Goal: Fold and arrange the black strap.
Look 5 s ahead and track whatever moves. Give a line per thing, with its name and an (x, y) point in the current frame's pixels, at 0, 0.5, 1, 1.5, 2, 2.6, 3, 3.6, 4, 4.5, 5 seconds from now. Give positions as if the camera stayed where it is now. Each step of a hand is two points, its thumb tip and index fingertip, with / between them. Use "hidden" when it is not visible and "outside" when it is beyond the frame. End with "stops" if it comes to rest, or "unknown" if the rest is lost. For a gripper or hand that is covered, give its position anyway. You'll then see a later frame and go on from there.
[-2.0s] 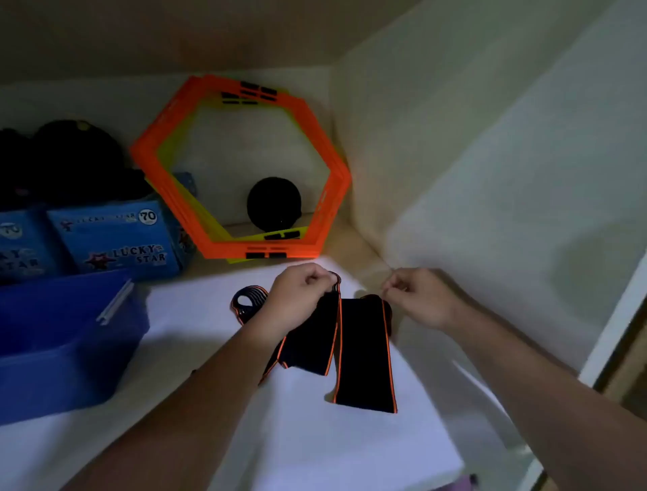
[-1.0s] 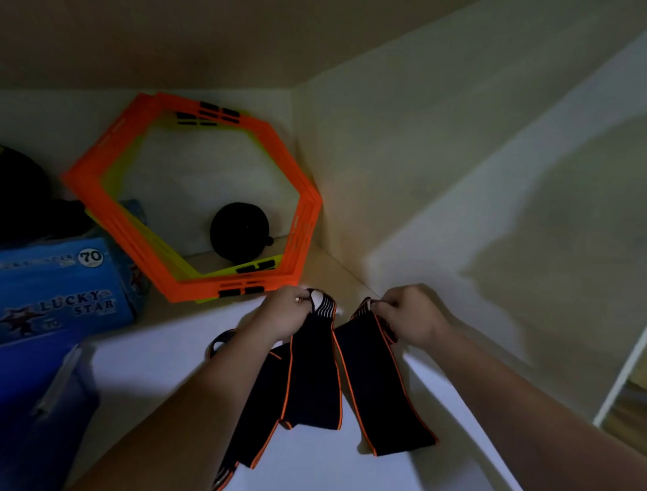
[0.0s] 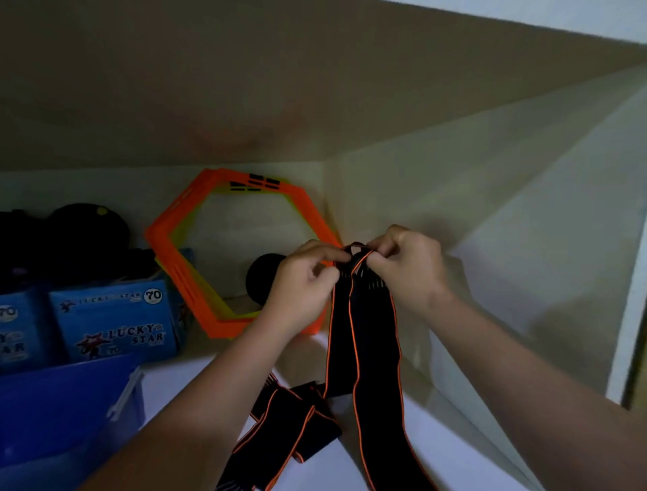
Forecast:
black strap pair with orange edges: (374, 370) (384, 374) (362, 375) (368, 339) (393, 338) (372, 406) (370, 443) (371, 450) (372, 447) (382, 446) (380, 440)
left hand: (332, 272)/(351, 262) (355, 266)/(366, 247) (351, 253)/(370, 238) (365, 277)/(394, 267) (388, 376)/(394, 353) (361, 476)/(365, 419) (355, 467)/(350, 425) outside/(345, 490) outside/(381, 477) (368, 488)/(375, 481) (369, 473)/(364, 442)
right hand: (374, 258)/(381, 262) (371, 256)/(370, 245) (364, 251)/(364, 251) (366, 196)/(368, 202) (391, 199)/(395, 205) (370, 283)/(374, 290) (377, 344)/(372, 342) outside outside (417, 481)/outside (408, 460)/(423, 473)

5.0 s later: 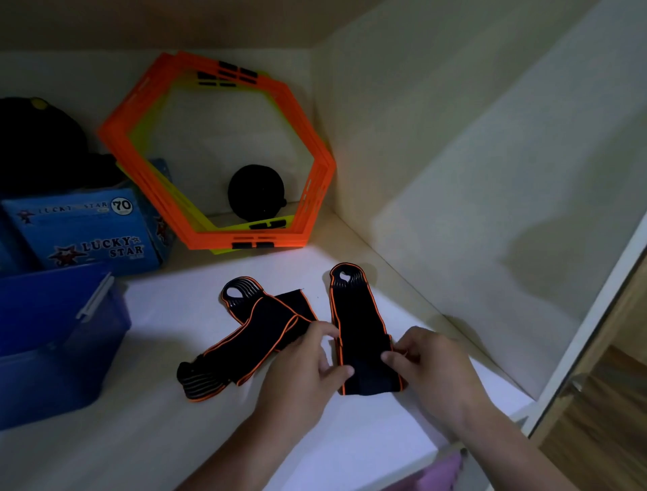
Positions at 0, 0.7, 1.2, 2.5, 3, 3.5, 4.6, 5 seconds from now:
black strap pair with orange edges: (360, 336) (362, 339) (366, 344) (383, 328) (371, 328) (383, 301) (378, 266) (384, 270)
left hand: (348, 365)/(345, 339) (349, 344)/(355, 344) (351, 346)/(341, 323) (378, 325)/(381, 307) (377, 346)/(377, 297) (370, 312)/(373, 298) (370, 270)/(369, 274) (375, 281)/(367, 280)
right hand: (387, 354)/(400, 364) (393, 365)/(386, 354) (386, 349)/(396, 332) (391, 308)/(392, 302) (385, 342)/(371, 289) (390, 296)/(389, 298) (397, 291)/(402, 255) (401, 299)/(403, 293)

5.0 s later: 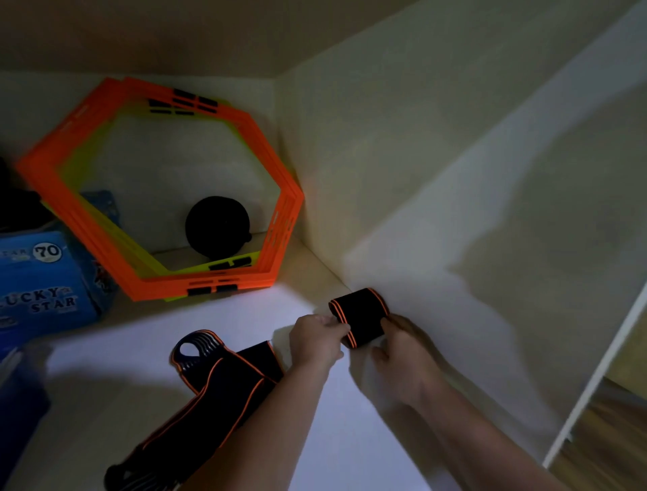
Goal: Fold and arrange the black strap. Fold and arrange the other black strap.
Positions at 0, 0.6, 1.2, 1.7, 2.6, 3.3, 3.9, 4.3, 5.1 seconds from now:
black strap pair with orange edges: (212, 407) (212, 407) (187, 423) (178, 430) (215, 341) (175, 352) (99, 364) (120, 316) (169, 301)
left hand: (350, 329)/(342, 329) (251, 311)/(251, 308) (199, 375)/(161, 403) outside/(140, 460) (124, 267)/(140, 238) (171, 194)/(185, 184) (142, 184)/(157, 152) (141, 146)/(171, 141) (185, 226)/(233, 211)
right hand: (380, 350)/(381, 341) (317, 338)/(313, 321) (208, 348)/(215, 347) (197, 344)/(199, 345) (229, 234)/(238, 238) (193, 182)/(206, 168) (182, 190)/(189, 193) (155, 131)/(173, 138) (171, 74)/(188, 86)

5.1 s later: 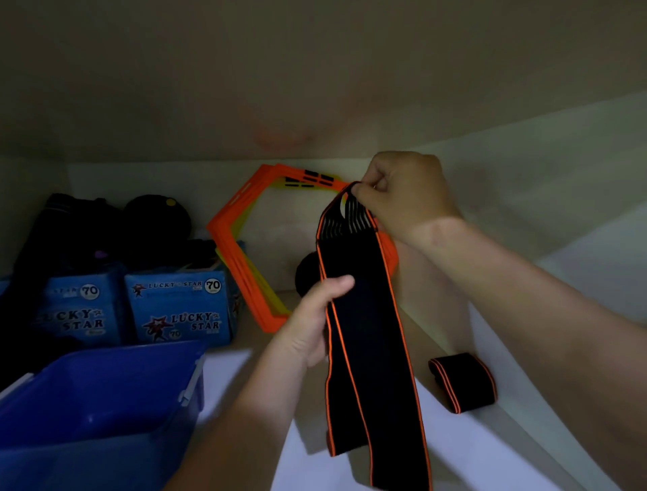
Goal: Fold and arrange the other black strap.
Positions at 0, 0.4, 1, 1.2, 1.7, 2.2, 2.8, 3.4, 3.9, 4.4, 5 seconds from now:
black strap pair with orange edges: (370, 334) (362, 297) (356, 329) (352, 334) (360, 429) (352, 461) (358, 471) (357, 461) (355, 454) (340, 459) (345, 452)
left hand: (360, 283)/(377, 273) (359, 314)/(340, 304) (348, 341)/(356, 338) (342, 353)/(354, 347) (346, 463)/(342, 387) (317, 453)/(322, 448) outside outside (338, 475)/(335, 484) outside/(346, 464) (325, 472)/(335, 466)
right hand: (357, 185)/(365, 191) (365, 169)/(375, 177) (368, 174)/(377, 182) (364, 184)/(371, 191) (371, 289)/(377, 291) (384, 368)/(383, 370) outside outside (385, 481)/outside (377, 490)/(371, 464) outside/(356, 459)

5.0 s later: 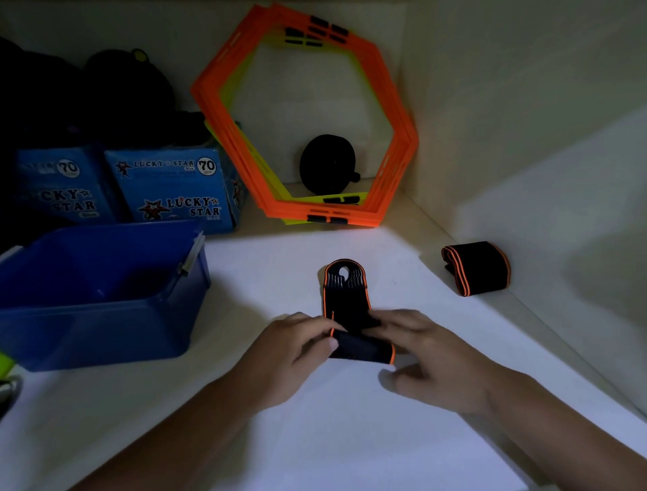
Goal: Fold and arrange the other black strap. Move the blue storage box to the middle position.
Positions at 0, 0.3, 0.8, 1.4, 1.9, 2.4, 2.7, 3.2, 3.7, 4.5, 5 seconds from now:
black strap pair with orange edges: (353, 322) (358, 311) (349, 281) (340, 270) (351, 291) (352, 283) (407, 247) (537, 306) (542, 312) (504, 314) (504, 314)
left hand: (333, 338)/(343, 334) (338, 320)/(343, 316) (332, 271)/(320, 303) (332, 277)/(341, 273) (335, 287)/(349, 252) (337, 290)/(335, 268) (388, 254)/(397, 242) (498, 309)/(496, 311) (502, 317)/(500, 325) (502, 289)/(491, 298) (406, 251)/(404, 256)
right hand: (385, 373)/(363, 329) (379, 323)/(376, 323) (365, 268)/(382, 297) (358, 266)/(355, 277) (376, 271)/(373, 219) (362, 275)/(357, 268) (418, 248)/(404, 240) (557, 312)/(545, 316) (527, 346)/(555, 308) (557, 313)/(581, 276) (452, 266)/(457, 246)

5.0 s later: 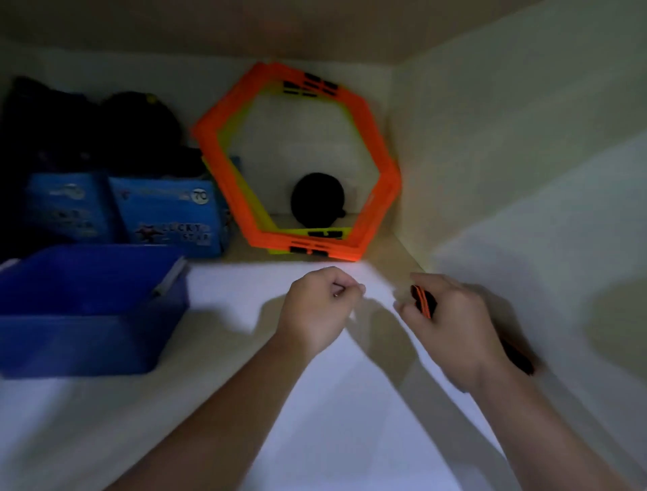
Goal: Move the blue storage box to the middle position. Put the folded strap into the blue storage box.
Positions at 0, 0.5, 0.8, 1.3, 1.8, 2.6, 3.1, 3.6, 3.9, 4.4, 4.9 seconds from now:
black strap pair with orange edges: (514, 354) (514, 354) (514, 354) (514, 354) (514, 354) (514, 354) (514, 354) (473, 350) (471, 355) (477, 359) (479, 346)
blue plastic storage box: (86, 307) (86, 307) (86, 307) (86, 308) (176, 313) (202, 342) stops
left hand: (360, 286)/(359, 291) (128, 292)/(133, 278) (18, 327)/outside (4, 331)/outside (73, 331)/(85, 306) (51, 402)/(66, 346) (328, 293)/(342, 274) (451, 347)/(435, 348) (461, 338)/(451, 338) (465, 350)/(461, 352) (468, 333)/(462, 327)
right hand: (401, 303)/(409, 284) (194, 300)/(218, 263) (76, 336)/(133, 259) (99, 317)/(147, 259) (203, 322)/(247, 268) (251, 360)/(307, 289) (420, 329)/(428, 308) (492, 348)/(481, 336) (483, 358)/(483, 351) (480, 363)/(481, 354) (496, 346)/(478, 337)

